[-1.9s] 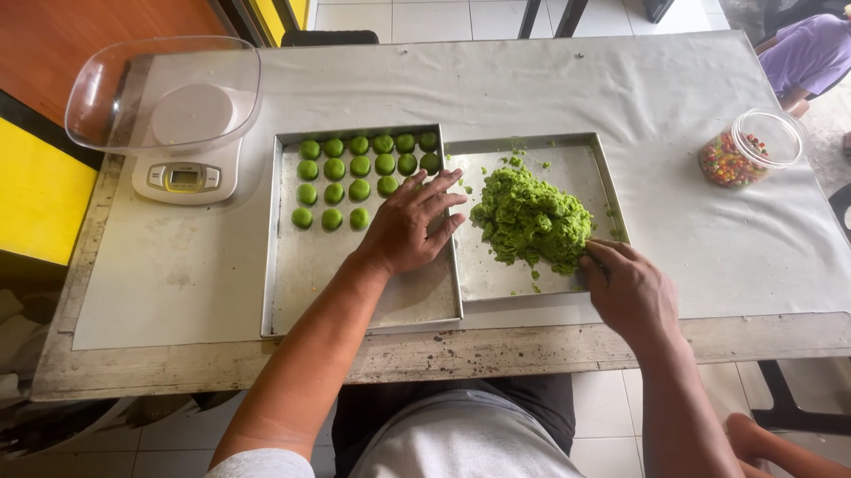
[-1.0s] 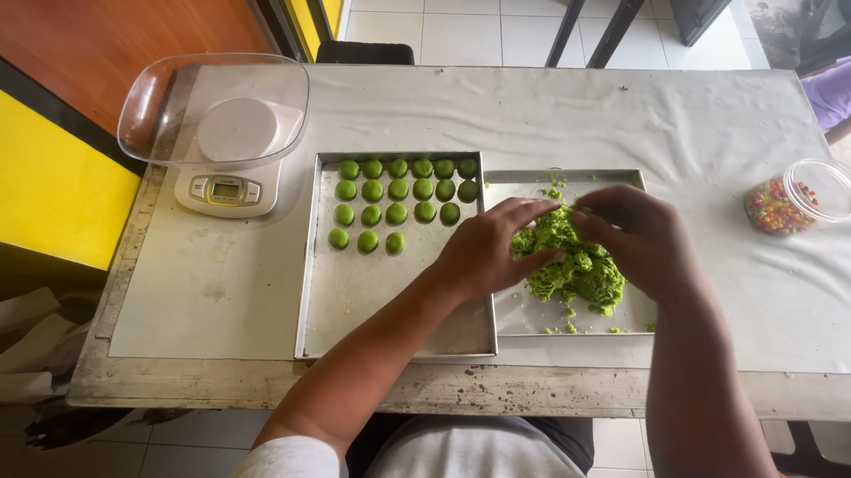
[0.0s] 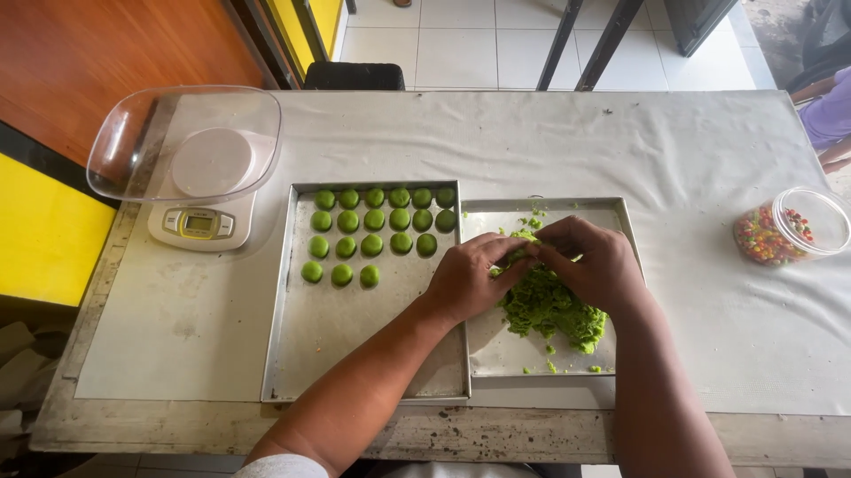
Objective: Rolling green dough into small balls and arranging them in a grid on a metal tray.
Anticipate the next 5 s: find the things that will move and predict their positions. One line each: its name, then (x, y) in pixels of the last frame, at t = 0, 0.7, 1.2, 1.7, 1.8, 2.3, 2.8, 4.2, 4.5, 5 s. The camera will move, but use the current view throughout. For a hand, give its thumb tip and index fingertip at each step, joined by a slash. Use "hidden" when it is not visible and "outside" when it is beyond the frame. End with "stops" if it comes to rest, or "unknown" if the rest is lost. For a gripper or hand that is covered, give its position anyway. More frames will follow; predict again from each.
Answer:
small green dough ball: (524, 243) (475, 287) (473, 258) hidden hidden hidden hidden hidden hidden hidden
left hand: (530, 259)/(530, 239) (449, 207)/(492, 189) (480, 235)/(484, 201) (436, 215)/(491, 199) (401, 216)/(470, 198) (366, 231)/(436, 198) (369, 239)/(445, 200) (371, 242)/(444, 207) (368, 246)/(440, 210) (387, 246)/(462, 219)
right hand: (536, 252)/(542, 235) (469, 283)/(455, 241) (505, 246)/(503, 230) (451, 303)/(442, 234) (454, 313)/(434, 250) (423, 358)/(394, 303) (441, 322)/(412, 271) (442, 338)/(420, 288) (436, 356)/(412, 308) (443, 333)/(421, 280)

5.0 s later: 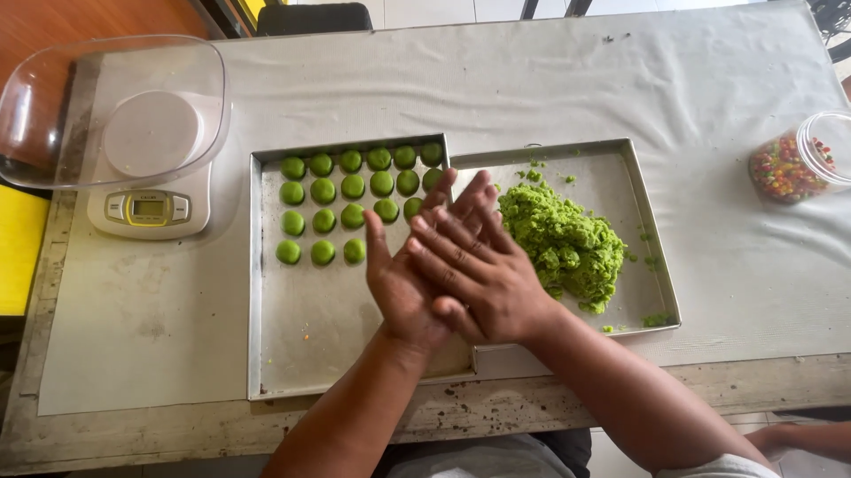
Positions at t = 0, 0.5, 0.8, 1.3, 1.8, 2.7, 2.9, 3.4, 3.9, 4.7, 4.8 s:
small green dough ball: hidden (429, 248) (424, 262) hidden hidden hidden hidden (420, 246) (410, 255) stops
left hand: (365, 213)/(449, 173) (337, 211)/(419, 162) (330, 203)/(407, 156) (334, 204)/(412, 158) (306, 212)/(366, 154) (322, 208)/(383, 157) (358, 209)/(437, 173) (342, 210)/(418, 163) (325, 212)/(393, 160) (313, 218)/(374, 157) (340, 211)/(411, 160)
right hand: (439, 306)/(408, 248) (441, 267)/(424, 243) (439, 282)/(420, 269) (430, 282)/(416, 263) (428, 310)/(399, 274) (439, 341)/(398, 288) (436, 320)/(393, 264) (447, 282)/(416, 231) (452, 301)/(418, 255) (445, 316)/(409, 274) (434, 341)/(396, 293)

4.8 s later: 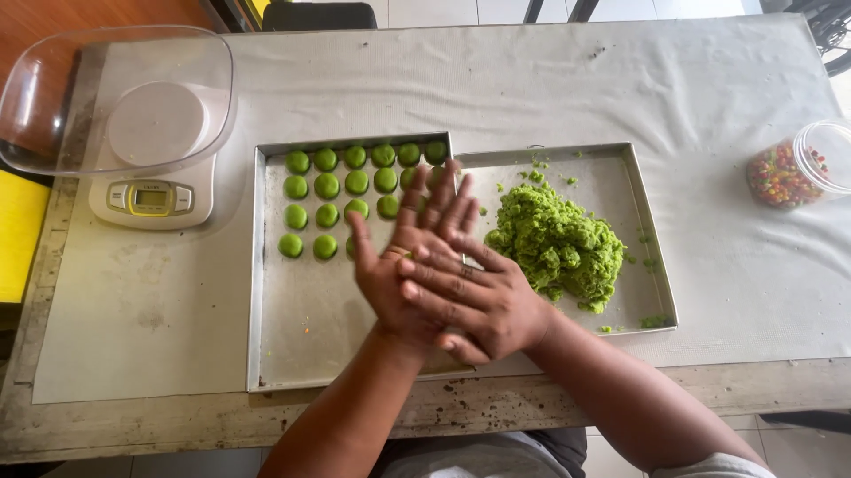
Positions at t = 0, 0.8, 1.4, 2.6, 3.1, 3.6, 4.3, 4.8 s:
small green dough ball: (414, 254) (405, 261) (415, 259) (402, 255) (432, 265) (482, 230) (489, 217) (480, 218)
left hand: (348, 211)/(421, 162) (342, 217)/(404, 171) (342, 211)/(416, 161) (336, 216)/(399, 165) (371, 201)/(453, 166) (405, 199)/(455, 188) (473, 219)/(465, 199) (467, 213)/(471, 197)
right hand: (441, 344)/(404, 295) (445, 331)/(407, 283) (444, 337)/(413, 283) (439, 327)/(406, 272) (449, 280)/(429, 229) (479, 233)/(489, 229) (472, 234)/(502, 186) (469, 235)/(488, 201)

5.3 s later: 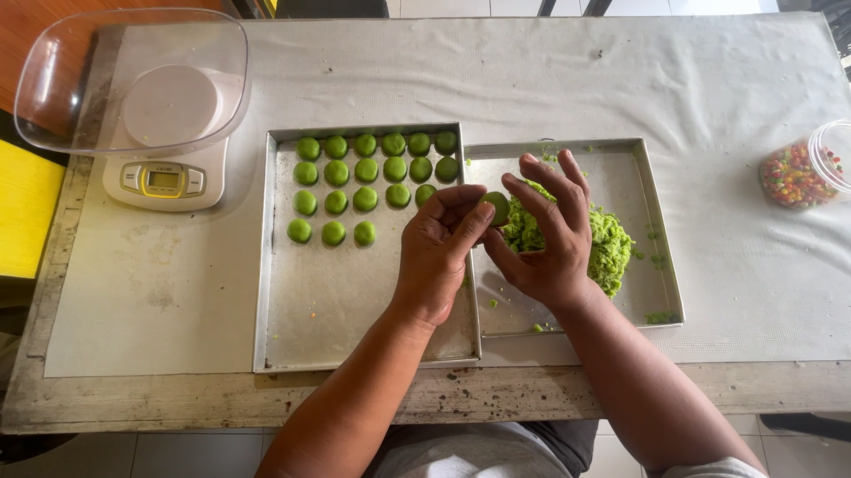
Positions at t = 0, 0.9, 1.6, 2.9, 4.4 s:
small green dough ball: (495, 208) (488, 208) (477, 214) (473, 218) (391, 223)
left hand: (489, 207)/(481, 188) (455, 191)/(458, 182) (453, 192)/(456, 184) (443, 189)/(440, 180) (363, 277)/(352, 225)
right hand: (482, 218)/(503, 181) (474, 221)/(496, 189) (469, 228)/(484, 195) (465, 232)/(477, 200) (464, 267)/(460, 246)

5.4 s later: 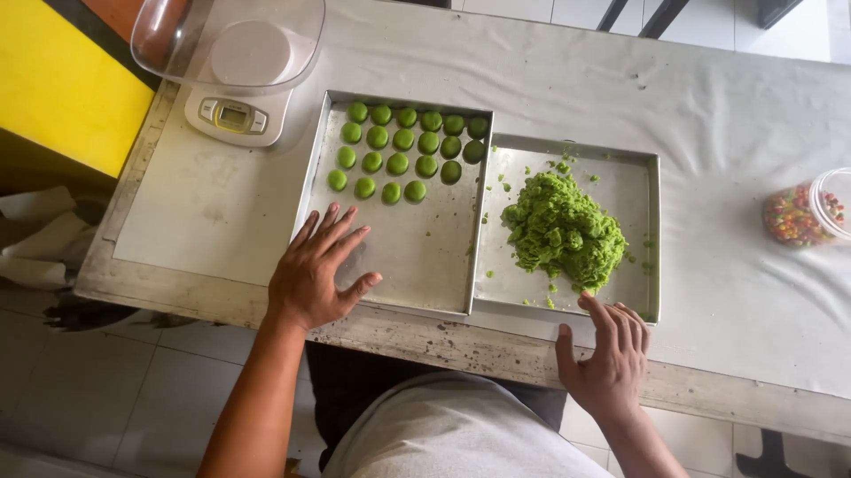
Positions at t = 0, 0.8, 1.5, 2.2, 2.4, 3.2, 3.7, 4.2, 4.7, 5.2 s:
left hand: (378, 277)/(367, 228) (397, 215)/(401, 161) (393, 188)/(367, 125) (386, 221)/(377, 169) (374, 221)/(363, 168) (364, 208)/(335, 161) (369, 198)/(336, 148) (375, 180)/(346, 137) (378, 158)/(354, 117) (380, 136)/(368, 103)
right hand: (565, 325)/(584, 297) (586, 318)/(594, 301) (587, 321)/(587, 305) (579, 319)/(581, 298) (578, 301)/(581, 287) (570, 254)/(557, 246) (574, 255)/(560, 248) (574, 258)/(557, 250) stops

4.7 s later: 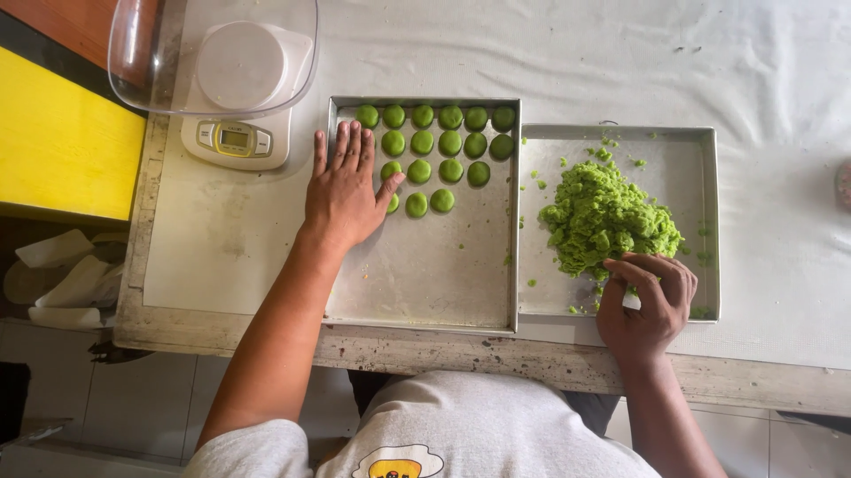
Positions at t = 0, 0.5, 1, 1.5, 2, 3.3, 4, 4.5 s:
left hand: (401, 176)/(367, 130) (400, 152)/(381, 112) (409, 156)/(397, 110) (413, 150)/(407, 106) (415, 185)/(400, 136) (452, 243)/(434, 184) (451, 213)/(456, 189) (474, 232)/(458, 184)

